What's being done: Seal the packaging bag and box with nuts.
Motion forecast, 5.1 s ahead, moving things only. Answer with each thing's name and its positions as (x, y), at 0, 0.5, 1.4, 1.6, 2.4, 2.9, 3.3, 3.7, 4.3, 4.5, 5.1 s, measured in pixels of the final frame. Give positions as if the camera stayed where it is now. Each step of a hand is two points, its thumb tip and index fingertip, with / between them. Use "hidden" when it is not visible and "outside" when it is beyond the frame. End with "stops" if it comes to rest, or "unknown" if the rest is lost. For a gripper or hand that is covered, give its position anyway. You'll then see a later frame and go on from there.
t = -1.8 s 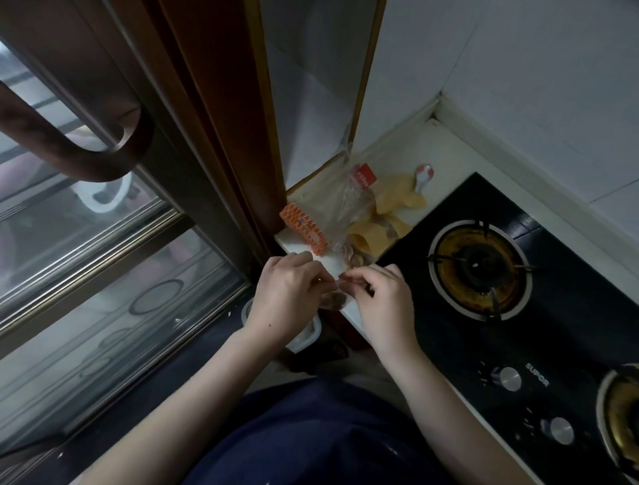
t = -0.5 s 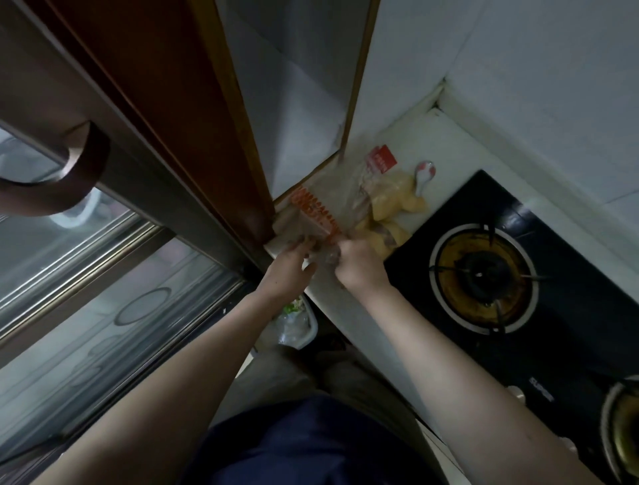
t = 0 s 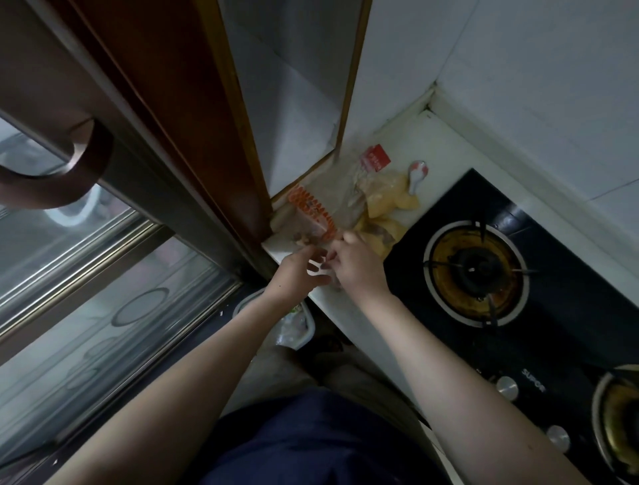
small clear zip bag of nuts: (323, 268) (323, 272) (323, 282) (318, 285) (323, 290) (321, 283) (321, 252) (321, 247) stops
kraft paper pouch with window: (380, 235) (380, 235) (380, 235) (380, 235) (380, 235) (380, 235) (380, 235) (366, 245) (370, 250) (374, 252) (369, 246)
left hand: (332, 277)/(326, 254) (321, 263)/(325, 267) (305, 271)/(302, 273) (307, 270)/(304, 270) (318, 282)/(312, 286) (312, 267)/(311, 270) (305, 250)/(309, 237) (319, 267)/(326, 260) (316, 273)/(326, 266) (318, 272)/(325, 264) (334, 273)/(336, 274)
right hand: (327, 258)/(332, 259) (331, 259)/(339, 247) (344, 271)/(344, 273) (332, 273)/(338, 272) (331, 277)/(328, 278) (334, 270)/(331, 271) (346, 237)/(341, 232) (363, 228)/(394, 214) (384, 217)/(385, 221) (389, 223)/(395, 234) (360, 256)/(362, 250)

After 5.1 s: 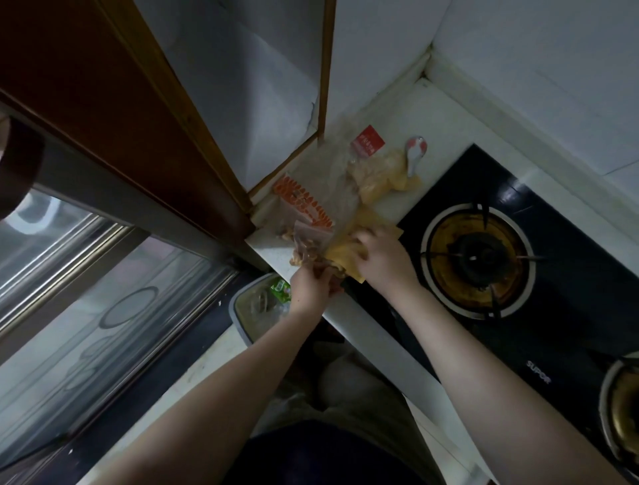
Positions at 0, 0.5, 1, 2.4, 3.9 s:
kraft paper pouch with window: (359, 240) (362, 240) (361, 238) (339, 259) (325, 287)
left hand: (325, 269)/(327, 269) (328, 281)/(324, 275) (337, 272)/(341, 280) (329, 235)/(326, 242) (319, 277)/(312, 282)
right hand: (351, 250)/(353, 243) (349, 277)/(352, 255) (353, 273)/(350, 259) (366, 247)/(366, 237) (337, 275)/(343, 281)

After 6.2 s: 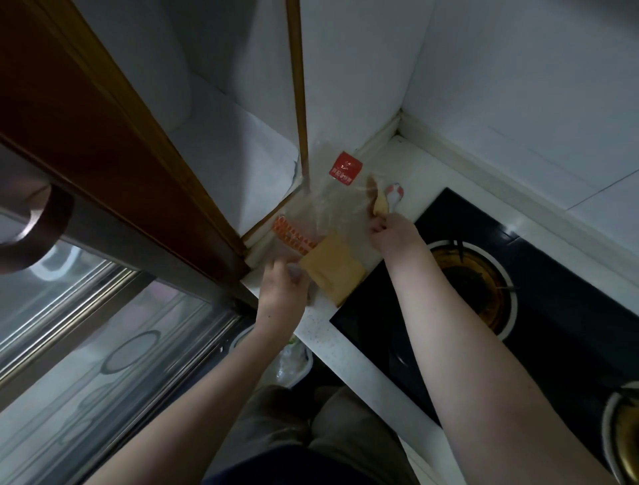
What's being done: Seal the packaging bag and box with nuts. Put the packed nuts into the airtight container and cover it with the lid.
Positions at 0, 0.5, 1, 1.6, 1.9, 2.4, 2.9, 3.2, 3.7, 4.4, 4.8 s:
small clear zip bag of nuts: (298, 272) (298, 272) (298, 272) (298, 272) (298, 272) (298, 272) (298, 272) (298, 272) (298, 272) (296, 278) (296, 288)
kraft paper pouch with window: (334, 268) (334, 268) (334, 268) (334, 268) (334, 268) (334, 268) (334, 268) (334, 268) (325, 267) (350, 278) (341, 312)
kraft paper pouch with window: (377, 200) (364, 225) (316, 293) (290, 322) (287, 329) (282, 331) (287, 316) (302, 287) (325, 268) (359, 272) (353, 311)
left hand: (299, 269)/(299, 261) (310, 261)/(314, 238) (297, 279)/(302, 283) (282, 300)/(278, 301) (279, 302)/(280, 302) (284, 314)/(282, 316) (287, 295)/(283, 298) (288, 278)/(276, 270) (306, 289)/(278, 271) (306, 272)/(302, 276) (300, 269)/(294, 275)
right hand: (369, 222)/(379, 217) (380, 244)/(368, 238) (355, 266)/(349, 269) (332, 303)/(330, 307) (319, 307)/(320, 309) (304, 309)/(302, 312) (305, 302)/(312, 299) (304, 298)/(315, 275) (318, 278)/(338, 251) (348, 271)/(369, 254) (345, 305)/(364, 288)

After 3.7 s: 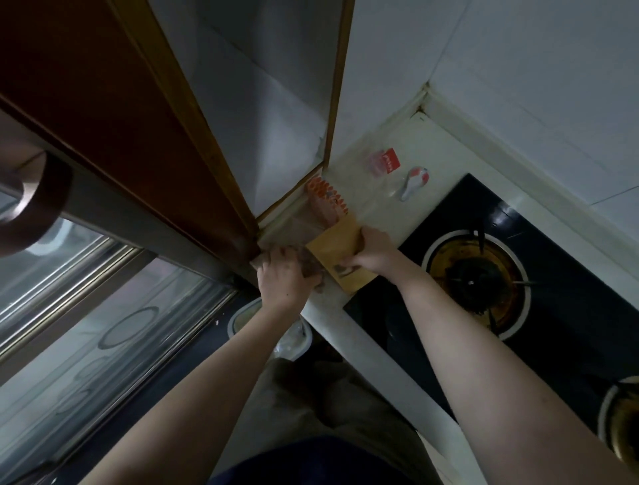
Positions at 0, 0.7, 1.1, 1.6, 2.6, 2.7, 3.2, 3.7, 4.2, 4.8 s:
small clear zip bag of nuts: (310, 268) (315, 265) (313, 274) (310, 348) outside outside outside outside outside outside
kraft paper pouch with window: (339, 252) (373, 269) (363, 304) (381, 375) outside outside outside outside outside hidden
kraft paper pouch with window: (344, 256) (389, 263) (383, 299) (407, 373) outside outside outside outside outside hidden
left hand: (320, 275)/(291, 255) (322, 257)/(317, 262) (313, 254)/(308, 259) (314, 323)/(290, 335) outside outside outside outside outside unknown
right hand: (334, 264)/(354, 235) (375, 262)/(394, 245) (371, 299)/(389, 281) (397, 375)/(417, 357) outside outside outside outside outside unknown

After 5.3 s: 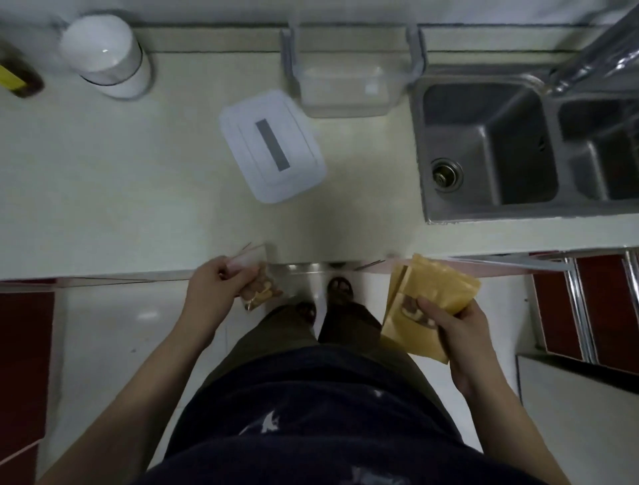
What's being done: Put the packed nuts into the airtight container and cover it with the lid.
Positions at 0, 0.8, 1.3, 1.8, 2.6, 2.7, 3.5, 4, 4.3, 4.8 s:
small clear zip bag of nuts: (255, 280) (303, 131) (332, 60) (317, 80) (317, 80) (317, 80) hidden hidden hidden hidden
kraft paper pouch with window: (411, 312) (416, 114) (380, 35) (349, 72) (349, 72) (349, 72) hidden hidden hidden hidden
kraft paper pouch with window: (430, 306) (439, 94) (394, 20) (363, 67) (363, 67) (363, 67) hidden hidden hidden hidden
white container lid with grey handle: (273, 146) (273, 146) (273, 146) (273, 146) (268, 150) (265, 150) (355, 48) (354, 48) (352, 71) (352, 73)
clear plastic container with grey latches: (351, 62) (351, 62) (351, 62) (351, 62) (351, 62) (351, 62) (351, 62) (350, 87) (349, 104) (349, 105)
left hand: (257, 266)/(247, 279) (310, 91)/(291, 121) (322, 27)/(321, 46) (287, 40)/(289, 35) (253, 173)/(250, 187) (251, 175)/(250, 192) (294, 57)/(262, 48) (303, 49)/(296, 56) (301, 78)/(295, 82) (308, 75)/(287, 84)
right hand: (418, 301)/(431, 285) (427, 84)/(440, 66) (378, 18)/(402, 7) (371, 43)/(385, 23) (305, 155)/(308, 156) (305, 153)/(309, 150) (415, 20)/(413, 22) (407, 30)/(414, 26) (405, 51)/(412, 47) (402, 57)/(415, 70)

